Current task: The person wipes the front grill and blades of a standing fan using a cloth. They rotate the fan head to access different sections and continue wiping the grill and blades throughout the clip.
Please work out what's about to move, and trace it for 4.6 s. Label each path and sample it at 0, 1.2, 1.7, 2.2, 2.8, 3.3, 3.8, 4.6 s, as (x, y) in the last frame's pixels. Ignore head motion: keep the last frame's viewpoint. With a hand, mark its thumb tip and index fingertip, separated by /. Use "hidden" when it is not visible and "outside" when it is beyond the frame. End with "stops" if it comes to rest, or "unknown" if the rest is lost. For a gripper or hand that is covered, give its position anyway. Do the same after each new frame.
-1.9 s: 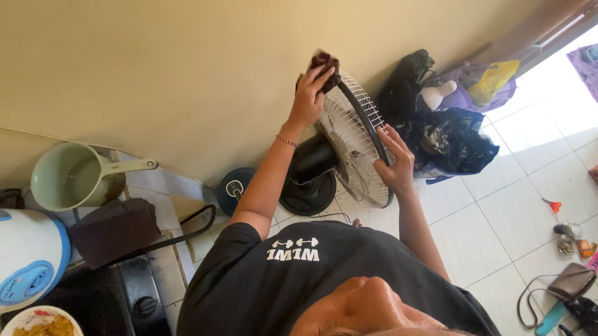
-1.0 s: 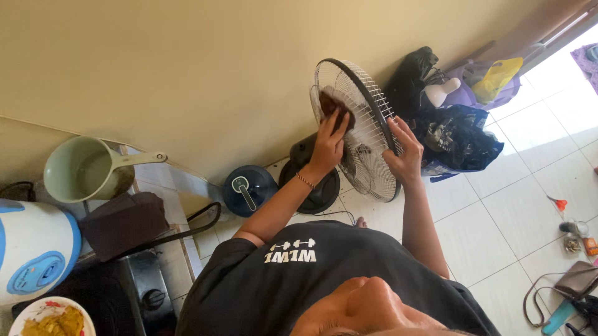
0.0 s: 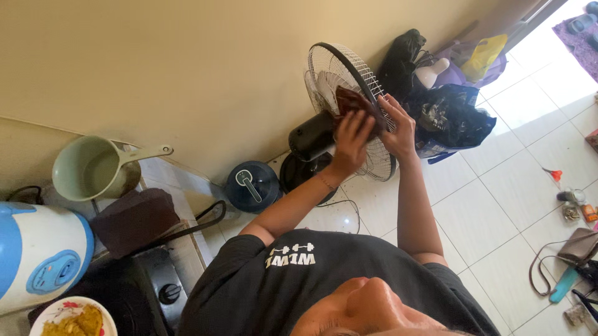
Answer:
dark brown cloth: (355, 105) (377, 127) (371, 149) (376, 122) (369, 113) (376, 138) (365, 145) (376, 106)
black standing fan with wire grill: (336, 123) (365, 103) (365, 103) (357, 94) (356, 89) (358, 92) (361, 97) (357, 93)
left hand: (358, 139)/(364, 121) (392, 149)/(401, 133) (372, 154)/(360, 137) (390, 141)/(400, 127) (378, 133)/(387, 115) (389, 144)/(372, 133) (356, 120)/(361, 122) (386, 117)/(383, 100)
right hand: (380, 126)/(382, 97) (399, 100)/(401, 75) (410, 99)/(413, 78) (391, 138)/(412, 106) (389, 145)/(407, 105) (386, 135)/(406, 108) (390, 128)/(409, 100) (394, 125)/(406, 102)

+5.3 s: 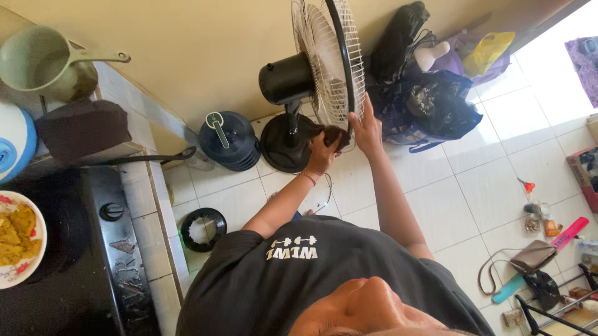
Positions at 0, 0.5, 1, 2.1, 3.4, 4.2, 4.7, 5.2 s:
dark brown cloth: (333, 137) (343, 153) (321, 132) (317, 167) (299, 188) (284, 76) (294, 91) (289, 12)
black standing fan with wire grill: (318, 77) (315, 80) (321, 75) (318, 77) (290, 86) (297, 81) (295, 77) (292, 83)
left hand: (336, 149)/(340, 134) (334, 138)/(341, 139) (315, 105)/(320, 106) (322, 144)/(327, 142) (306, 174)/(316, 172) (282, 71)/(279, 50) (296, 67)/(290, 72) (291, 15)/(293, 8)
right hand: (350, 114)/(367, 92) (340, 122)/(369, 94) (349, 121)/(367, 92) (353, 127)/(370, 99) (340, 137)/(359, 114) (317, 119)/(354, 104) (329, 107)/(345, 95) (334, 103)/(346, 90)

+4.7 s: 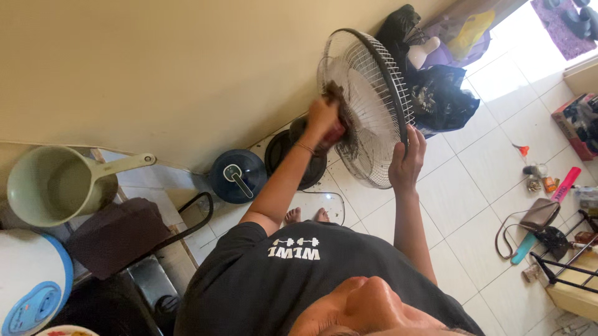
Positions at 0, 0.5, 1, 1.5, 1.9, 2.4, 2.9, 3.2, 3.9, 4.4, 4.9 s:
dark brown cloth: (335, 117) (326, 47) (341, 34) (301, 68) (294, 67) (295, 69) (309, 87) (298, 36) (316, 59) (282, 73) (291, 109)
black standing fan with wire grill: (355, 117) (352, 123) (350, 123) (349, 114) (348, 115) (349, 113) (353, 110) (350, 110) (344, 124) (324, 133) (321, 127)
left hand: (334, 95)/(327, 99) (330, 51)/(328, 42) (339, 37)/(333, 46) (307, 49)/(304, 61) (293, 53)/(293, 63) (296, 56)/(297, 65) (308, 83)/(310, 85) (304, 51)/(301, 44) (328, 76)/(325, 70) (286, 78)/(287, 76) (298, 105)/(298, 111)
right hand: (399, 141)/(411, 125) (404, 136)/(410, 119) (402, 133)/(406, 117) (404, 131)/(409, 115) (404, 131)/(408, 115) (405, 130)/(409, 113) (407, 126)/(411, 110) (402, 127)/(405, 110) (399, 129)/(401, 114) (387, 136)/(388, 122) (383, 131)/(386, 117)

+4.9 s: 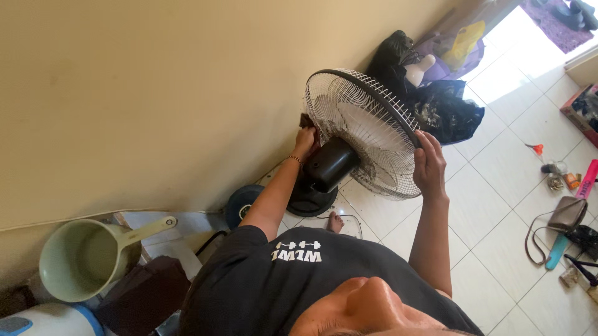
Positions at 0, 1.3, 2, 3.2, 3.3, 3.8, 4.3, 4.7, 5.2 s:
dark brown cloth: (309, 129) (344, 139) (351, 140) (373, 153) (405, 153) (411, 143) (391, 133) (388, 143) (405, 148)
black standing fan with wire grill: (349, 147) (345, 141) (356, 140) (354, 137) (355, 136) (355, 138) (353, 137) stops
left hand: (317, 125)/(316, 130) (353, 148)/(352, 145) (344, 148)/(360, 148) (386, 123)/(408, 96) (386, 122)/(407, 96) (388, 119)/(405, 96) (385, 116)/(403, 95) (383, 122)/(398, 92) (380, 130)/(400, 91)
right hand: (419, 147)/(419, 132) (413, 146)/(415, 131) (355, 168)/(357, 152) (367, 159)/(364, 152) (384, 156)/(384, 146) (389, 153)/(407, 138) (372, 144)/(381, 130) (378, 153)/(388, 143) (383, 155)/(389, 143)

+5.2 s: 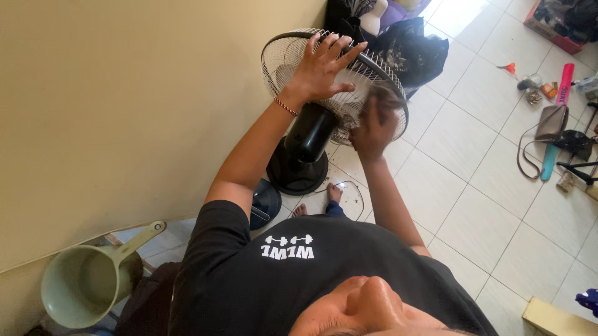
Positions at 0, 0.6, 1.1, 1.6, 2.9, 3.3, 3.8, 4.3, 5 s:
dark brown cloth: (381, 102) (377, 125) (373, 100) (353, 104) (344, 111) (349, 131) (339, 141) (340, 147) (353, 137)
left hand: (353, 91)/(362, 44) (355, 101)/(357, 46) (347, 104)/(357, 45) (331, 95)/(356, 44) (350, 96)/(353, 39) (352, 98)/(353, 40) stops
right hand: (362, 115)/(364, 100) (363, 131)/(372, 117) (354, 120)/(360, 104) (341, 115)/(338, 100) (338, 122)/(334, 105) (345, 142)/(347, 131) (338, 150)/(338, 136) (339, 155)/(338, 139) (350, 146)/(351, 134)

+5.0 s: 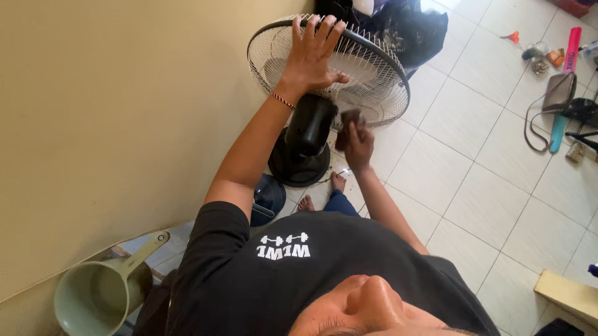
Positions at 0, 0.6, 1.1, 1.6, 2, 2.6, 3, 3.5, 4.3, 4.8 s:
dark brown cloth: (350, 123) (354, 105) (373, 130) (338, 133) (347, 110) (347, 107) (335, 108) (349, 120) (340, 85) (323, 95)
right hand: (348, 133)/(348, 121) (345, 118)/(348, 108) (387, 129)/(387, 124) (343, 127)/(345, 121) (316, 107)/(311, 99) (322, 107)/(319, 99) (306, 104)/(303, 91) (348, 127)/(345, 118) (332, 103)/(327, 91) (325, 110)/(318, 98)

